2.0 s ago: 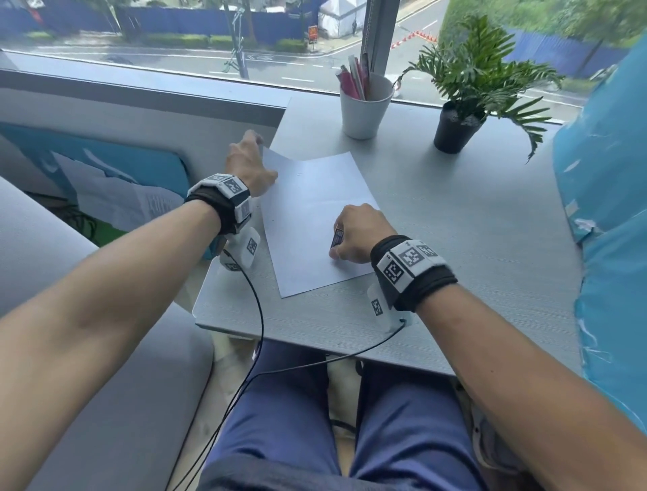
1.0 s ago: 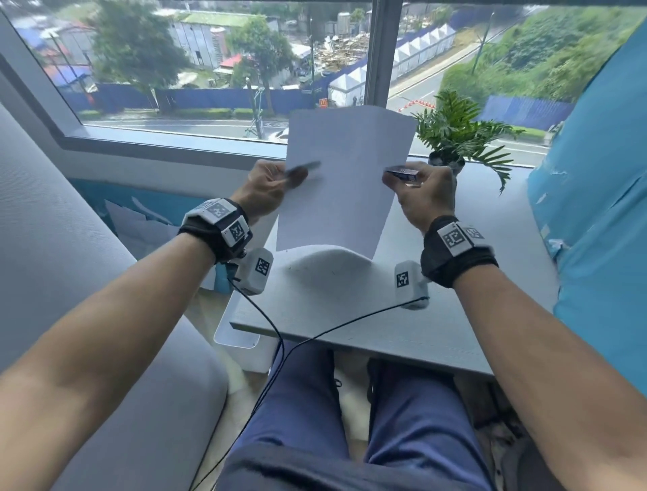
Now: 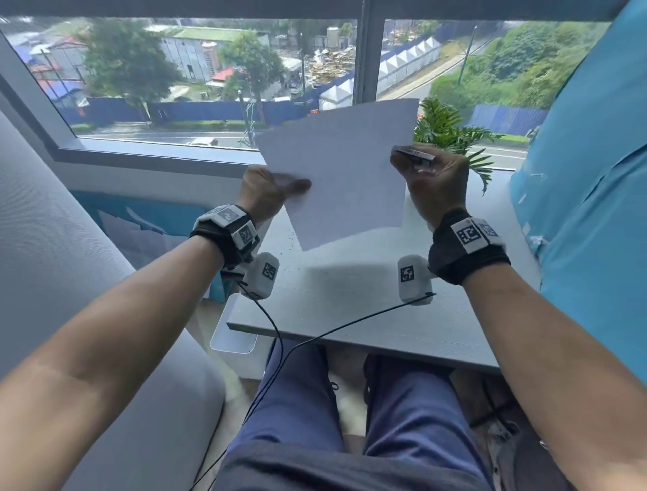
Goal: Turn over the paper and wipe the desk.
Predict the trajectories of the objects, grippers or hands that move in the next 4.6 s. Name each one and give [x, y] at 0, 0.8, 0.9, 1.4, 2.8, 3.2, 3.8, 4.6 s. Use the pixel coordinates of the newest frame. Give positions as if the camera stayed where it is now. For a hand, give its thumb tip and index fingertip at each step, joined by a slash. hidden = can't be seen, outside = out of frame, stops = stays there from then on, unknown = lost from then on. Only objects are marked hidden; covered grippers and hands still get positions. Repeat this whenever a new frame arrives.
white paper sheet: [344, 172] [407, 161] [423, 171] [465, 211] [469, 244] [471, 253] [465, 267] [464, 268]
white eraser in blue sleeve: [414, 155] [464, 191] [471, 192] [452, 249] [455, 271] [454, 282] [455, 304] [451, 311]
left hand: [308, 184]/[296, 191] [361, 213]/[363, 207] [376, 223]/[382, 215] [428, 253]/[438, 248] [407, 281]/[393, 245] [404, 298]/[401, 260] [418, 268]/[413, 238] [455, 271]/[449, 244]
right hand: [392, 156]/[397, 150] [441, 190]/[450, 187] [455, 193]/[464, 188] [452, 254]/[436, 236] [463, 281]/[444, 263] [450, 299]/[451, 254] [456, 318]/[457, 288] [449, 319]/[454, 291]

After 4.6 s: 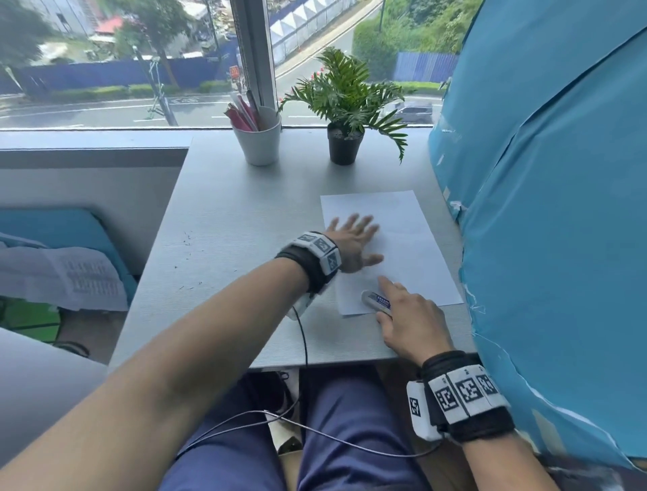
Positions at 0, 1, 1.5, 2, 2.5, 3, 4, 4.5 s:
left hand: [379, 255]/[371, 222] [306, 332]/[319, 287] [279, 387]/[308, 335] [264, 400]/[296, 340] [237, 370]/[264, 307] [230, 363]/[254, 301] [264, 273]/[243, 230] [256, 251]/[229, 221]
right hand: [377, 312]/[379, 279] [380, 316]/[388, 284] [401, 339]/[406, 339] [405, 348]/[410, 347] stops

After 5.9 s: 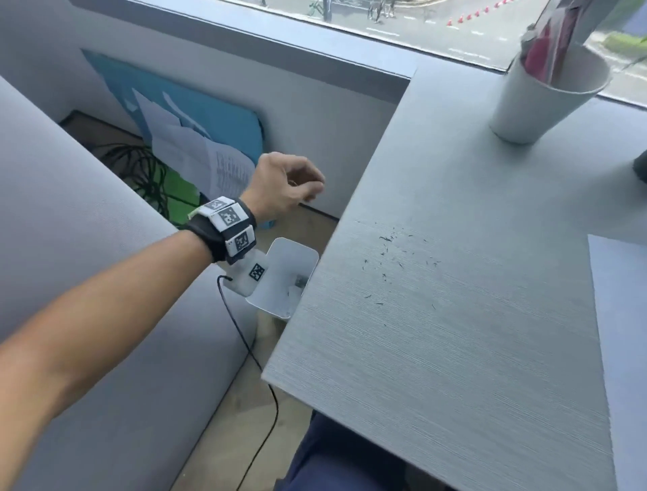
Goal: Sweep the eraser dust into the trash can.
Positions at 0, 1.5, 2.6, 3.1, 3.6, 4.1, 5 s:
small white trash can: [284, 278] hidden [256, 320] [269, 300] [273, 277] [288, 252] [281, 251]

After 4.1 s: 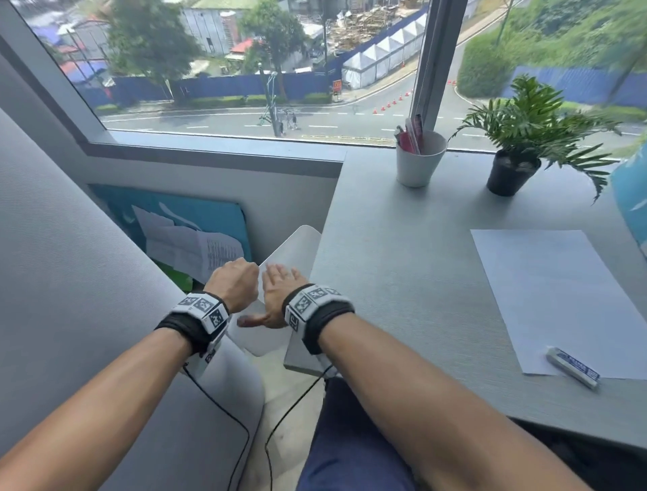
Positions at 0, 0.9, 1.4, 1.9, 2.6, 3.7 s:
small white trash can: [283, 283] [279, 285] [268, 303] [271, 322] [262, 346] hidden
left hand: [247, 277]/[247, 282] [246, 274]/[243, 282] [234, 302]/[231, 308] [237, 321]/[234, 324] [221, 355]/[216, 365] unknown
right hand: [242, 318]/[270, 268] [308, 265]/[341, 232] [237, 347]/[269, 289] [218, 380]/[252, 316] [200, 431]/[241, 350] unknown

